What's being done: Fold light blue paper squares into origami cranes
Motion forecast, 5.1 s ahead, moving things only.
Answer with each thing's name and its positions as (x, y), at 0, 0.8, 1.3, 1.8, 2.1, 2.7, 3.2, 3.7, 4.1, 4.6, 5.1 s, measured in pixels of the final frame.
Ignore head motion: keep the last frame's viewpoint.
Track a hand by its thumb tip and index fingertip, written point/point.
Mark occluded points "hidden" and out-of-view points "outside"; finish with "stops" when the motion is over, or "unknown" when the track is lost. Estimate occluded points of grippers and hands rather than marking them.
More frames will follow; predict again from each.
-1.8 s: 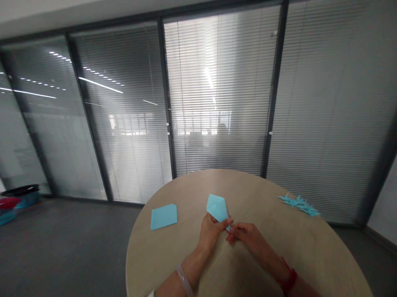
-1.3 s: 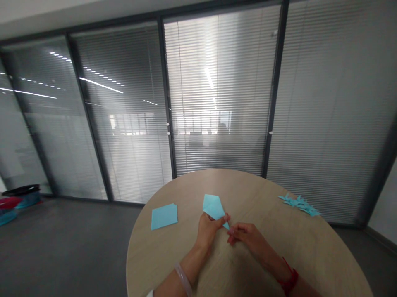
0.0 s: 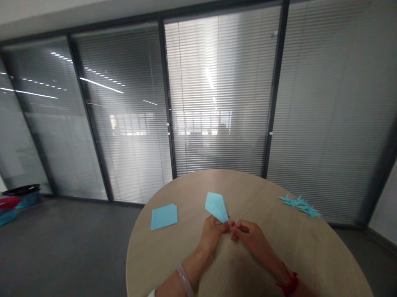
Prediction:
light blue folded origami paper: (216, 207) (234, 216) (234, 217) (235, 218) (236, 216) (234, 216) (234, 213) (233, 213) (243, 206) stops
right hand: (232, 226)/(234, 235) (236, 224)/(238, 229) (237, 223)/(241, 230) (241, 218)/(243, 228) (241, 217)/(244, 226) (240, 218)/(243, 228) (241, 219)/(243, 220) unknown

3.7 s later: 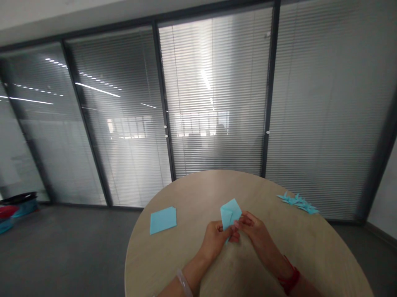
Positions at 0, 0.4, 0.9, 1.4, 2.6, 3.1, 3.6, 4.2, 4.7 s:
light blue folded origami paper: (230, 214) (240, 207) (239, 207) (239, 208) (230, 216) (230, 219) (226, 220) (220, 212) (224, 212)
left hand: (239, 225)/(238, 237) (239, 227)/(239, 236) (236, 226)/(236, 236) (237, 226)/(236, 235) (225, 218)/(223, 211) (230, 220)/(228, 219) (229, 220)/(228, 216) (222, 216)/(222, 212) (219, 212)/(227, 214)

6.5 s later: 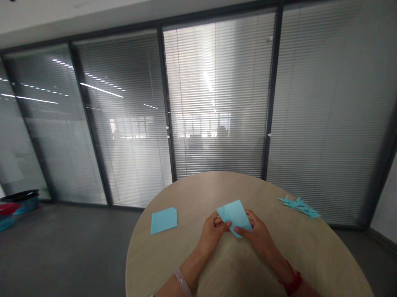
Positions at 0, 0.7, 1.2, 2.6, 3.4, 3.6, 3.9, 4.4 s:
left hand: (234, 224)/(232, 215) (233, 223)/(231, 218) (228, 216)/(230, 216) (218, 208)/(225, 214) (217, 208)/(225, 212) (217, 209)/(224, 215) (217, 209)/(221, 215) (224, 215)/(228, 221)
right hand: (234, 227)/(237, 213) (234, 228)/(233, 220) (234, 229)/(235, 230) (235, 228)/(236, 231) (234, 229)/(235, 231) (233, 230)/(233, 229) stops

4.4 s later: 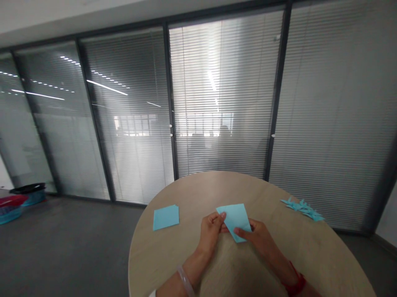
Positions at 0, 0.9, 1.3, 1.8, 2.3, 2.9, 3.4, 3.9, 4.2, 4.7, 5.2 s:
light blue folded origami paper: (236, 220) (233, 225) (238, 220) (240, 220) (241, 220) (244, 218) (245, 216) (238, 224) (236, 227) (234, 229) (233, 229)
left hand: (227, 214)/(230, 221) (217, 205)/(218, 223) (229, 214)/(227, 227) (233, 218)/(232, 229) (233, 220)/(233, 232) (233, 221)/(231, 233) (233, 220)/(230, 234) (230, 216)/(230, 225) (228, 214)/(228, 226) (225, 211)/(225, 223) (224, 212)/(229, 222)
right hand: (234, 229)/(233, 227) (230, 234)/(229, 235) (234, 228)/(234, 228) (235, 227)/(234, 228) (237, 225)/(235, 226) (237, 224)/(237, 227) (240, 222)/(237, 224) (233, 230)/(233, 231) (232, 234)/(232, 235) (230, 235)/(230, 236) (240, 220)/(238, 221)

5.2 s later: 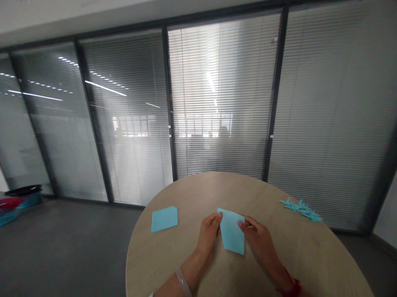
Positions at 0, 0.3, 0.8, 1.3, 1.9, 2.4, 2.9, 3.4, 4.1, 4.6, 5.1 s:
light blue folded origami paper: (232, 231) (229, 234) (226, 234) (226, 235) (227, 237) (230, 240) (231, 243) (231, 244) stops
left hand: (223, 213)/(227, 224) (220, 213)/(226, 220) (220, 213)/(224, 216) (225, 215)/(228, 218) (226, 216)/(228, 218) (231, 220)/(232, 221) (233, 221)/(233, 220) (232, 221)/(233, 219) (229, 217)/(230, 220) (220, 209)/(226, 216) (226, 214)/(230, 220)
right hand: (239, 221)/(237, 222) (239, 227)/(231, 220) (234, 235)/(224, 227) (235, 234)/(224, 227) (237, 225)/(233, 219) (232, 229)/(235, 243) (232, 231)/(239, 244) (231, 232)/(239, 244) (229, 234)/(236, 247) unknown

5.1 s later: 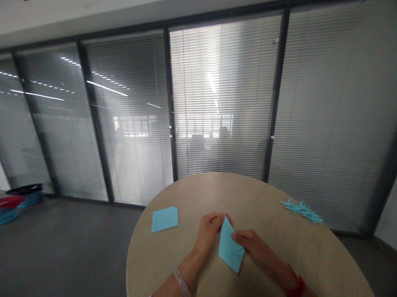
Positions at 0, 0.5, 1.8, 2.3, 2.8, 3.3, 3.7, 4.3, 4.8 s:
light blue folded origami paper: (231, 247) (230, 248) (231, 251) (232, 250) (232, 252) (228, 247) (227, 244) (225, 239) (231, 235)
left hand: (227, 214)/(231, 221) (225, 212)/(230, 223) (234, 222)/(228, 229) (235, 223)/(229, 225) (238, 228)/(230, 228) (232, 223)/(228, 224) (229, 221)/(226, 220) (226, 217)/(221, 215) (229, 221)/(221, 213)
right hand: (232, 235)/(237, 250) (231, 235)/(239, 250) (230, 237)/(241, 250) (231, 236)/(242, 249) (231, 233)/(240, 247) (230, 234)/(240, 247) (230, 234)/(240, 248) (233, 234)/(237, 248) (238, 225)/(242, 236)

